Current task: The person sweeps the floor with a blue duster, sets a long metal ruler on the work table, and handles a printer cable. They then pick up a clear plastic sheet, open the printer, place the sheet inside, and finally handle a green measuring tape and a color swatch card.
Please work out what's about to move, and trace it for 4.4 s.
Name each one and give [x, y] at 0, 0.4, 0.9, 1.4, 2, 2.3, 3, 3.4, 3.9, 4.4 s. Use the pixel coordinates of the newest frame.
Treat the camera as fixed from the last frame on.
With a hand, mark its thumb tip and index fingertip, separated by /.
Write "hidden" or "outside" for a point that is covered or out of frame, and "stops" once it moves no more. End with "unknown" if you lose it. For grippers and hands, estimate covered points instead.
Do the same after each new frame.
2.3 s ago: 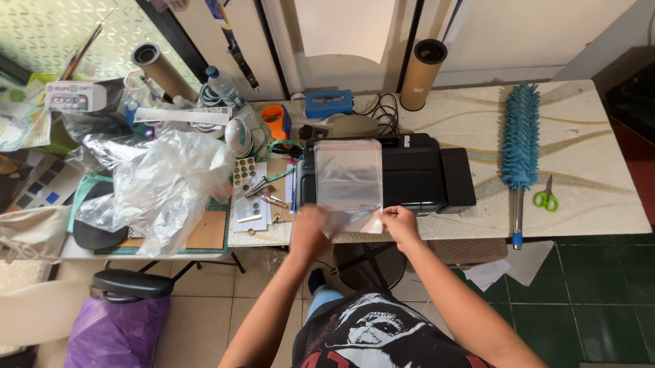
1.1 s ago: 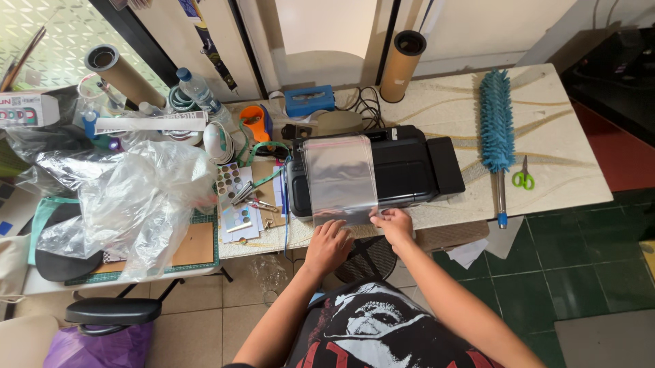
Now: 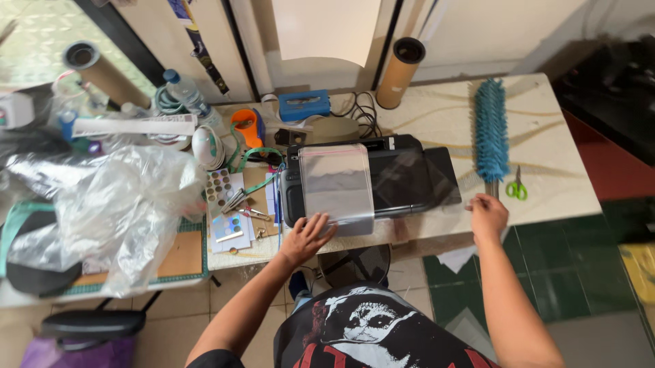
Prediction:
stack of clear plastic sleeves: [337, 189] [334, 197] [333, 195] [335, 217] [334, 175] [339, 166] [347, 213] [331, 186] [337, 198] [333, 202]
clear self-seal plastic bag: [420, 189] [434, 187] [428, 186] stops
left hand: [313, 240]/[337, 224] [310, 239]/[319, 227] [306, 228]/[306, 224] [311, 226]/[306, 228] [320, 186]/[315, 179] [322, 183]/[313, 174] [316, 236]/[321, 228] [312, 205]/[309, 207] [314, 212]/[309, 215] [314, 226]/[314, 228]
right hand: [475, 198]/[475, 193] [454, 195]/[474, 187] [444, 202]/[467, 199] [358, 221]/[358, 226] [355, 185]/[357, 179] [352, 181]/[353, 176] [379, 222]/[372, 223] [353, 203]/[358, 194] [367, 200]/[376, 186] [368, 200]/[377, 192]

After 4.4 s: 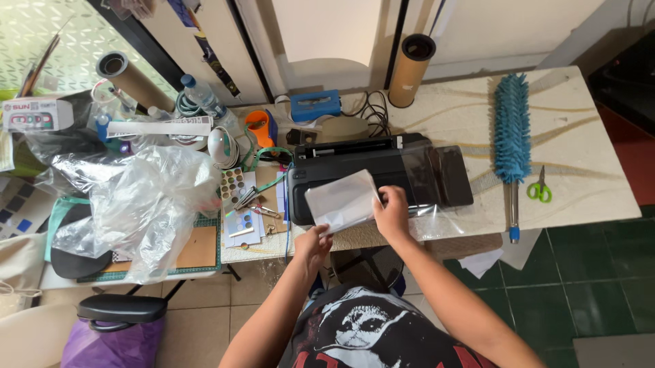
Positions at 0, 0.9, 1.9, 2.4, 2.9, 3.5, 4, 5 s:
stack of clear plastic sleeves: [343, 201] [313, 212] [324, 212] [317, 206] [313, 206] [313, 204] [322, 213] [334, 213]
clear self-seal plastic bag: [432, 190] [423, 180] [412, 183] [416, 161] [390, 163] [395, 170] [396, 176] [394, 179]
left hand: [324, 225]/[325, 227] [298, 227]/[300, 229] [310, 227]/[310, 228] [304, 225]/[303, 225] [302, 227]/[308, 228] [299, 224]/[304, 223] [309, 228]/[307, 228] [323, 227]/[321, 228]
right hand: [376, 200]/[386, 191] [382, 186]/[409, 165] [394, 201]/[397, 187] [425, 169]/[436, 138] [413, 182]/[419, 164] [396, 183]/[396, 179] [377, 209]/[387, 207] [378, 206]/[388, 205]

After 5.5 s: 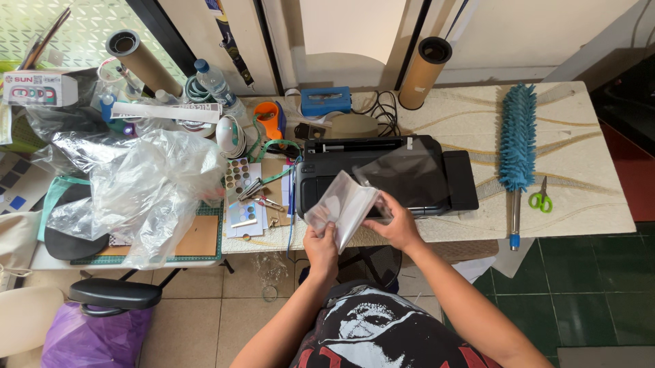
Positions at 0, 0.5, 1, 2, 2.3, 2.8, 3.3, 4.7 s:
stack of clear plastic sleeves: [343, 208] [346, 198] [380, 231] [372, 212] [380, 218] [354, 199] [355, 209] [379, 197]
clear self-seal plastic bag: [399, 178] [401, 176] [402, 207] [420, 198] [426, 182] [375, 173] [383, 191] [380, 195]
left hand: [331, 222]/[329, 218] [322, 212]/[329, 209] [346, 232]/[353, 220] [345, 221]/[360, 202] [360, 219]/[371, 207] [335, 211]/[335, 212] [343, 223]/[342, 222] [351, 206]/[354, 198]
right hand: [366, 221]/[379, 193] [402, 204]/[399, 181] [417, 217]/[397, 189] [400, 194]/[396, 185] [379, 196]/[375, 186] [413, 192]/[382, 199] [379, 212]/[377, 207] [415, 208]/[409, 193]

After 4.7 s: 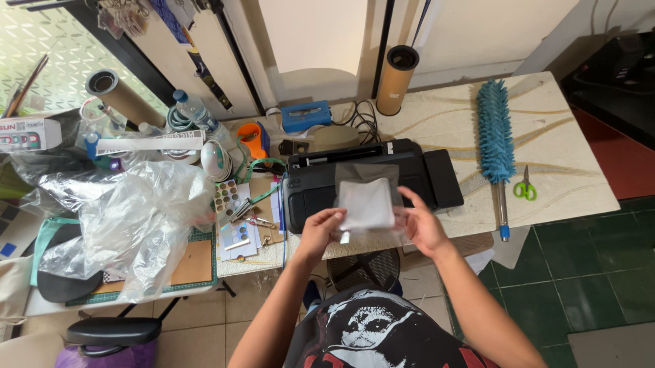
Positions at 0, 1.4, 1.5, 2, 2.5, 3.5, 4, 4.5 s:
stack of clear plastic sleeves: [366, 203] [339, 184] [337, 184] [338, 181] [338, 181] [341, 184] [342, 191] [342, 192]
clear self-seal plastic bag: [367, 201] [344, 191] [343, 190] [344, 187] [342, 184] [345, 191] [349, 199] [348, 199]
left hand: [340, 216]/[343, 207] [320, 235]/[322, 225] [336, 232]/[336, 214] [358, 235]/[353, 207] [358, 226]/[368, 204] [320, 216]/[313, 232] [330, 241]/[334, 234] [329, 242]/[327, 239]
right hand: [403, 210]/[395, 197] [390, 226]/[386, 216] [376, 224]/[371, 211] [370, 235]/[367, 206] [370, 222]/[376, 197] [381, 209]/[390, 213] [394, 222]/[392, 215] [389, 230]/[385, 226]

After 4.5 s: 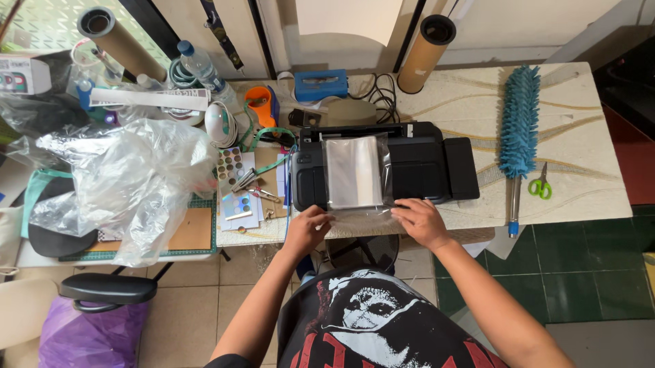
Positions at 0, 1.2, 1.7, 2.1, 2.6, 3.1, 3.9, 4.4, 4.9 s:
left hand: [334, 222]/[332, 219] [386, 227]/[387, 225] [382, 224]/[383, 218] [363, 218]/[364, 215] [380, 226]/[383, 220] [383, 222]/[385, 220] [258, 217]/[262, 216] [233, 278]/[233, 274] [327, 228]/[333, 220]
right hand: [397, 216]/[393, 211] [392, 223]/[388, 224] [390, 213]/[392, 204] [391, 215]/[396, 203] [392, 213]/[393, 207] [391, 216]/[397, 205] [395, 221]/[401, 209] [401, 218]/[405, 205] [399, 218]/[394, 212]

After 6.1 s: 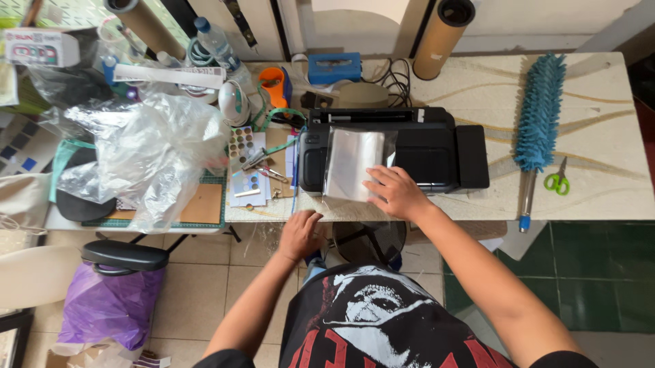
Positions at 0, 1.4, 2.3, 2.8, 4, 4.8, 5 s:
stack of clear plastic sleeves: [354, 165] [361, 151] stops
clear self-seal plastic bag: [359, 168] [365, 162] [364, 151] stops
left hand: [327, 225]/[323, 214] [323, 210]/[324, 191] [335, 169]/[334, 170] [332, 172]/[332, 174] [333, 175]/[322, 166] [345, 202]/[346, 170] [345, 196]/[353, 179]
right hand: [370, 200]/[365, 183] [400, 190]/[391, 182] [397, 176]/[399, 181] [396, 170]/[398, 179] [395, 170]/[404, 176] [381, 199]/[404, 163] [395, 201]/[423, 167]

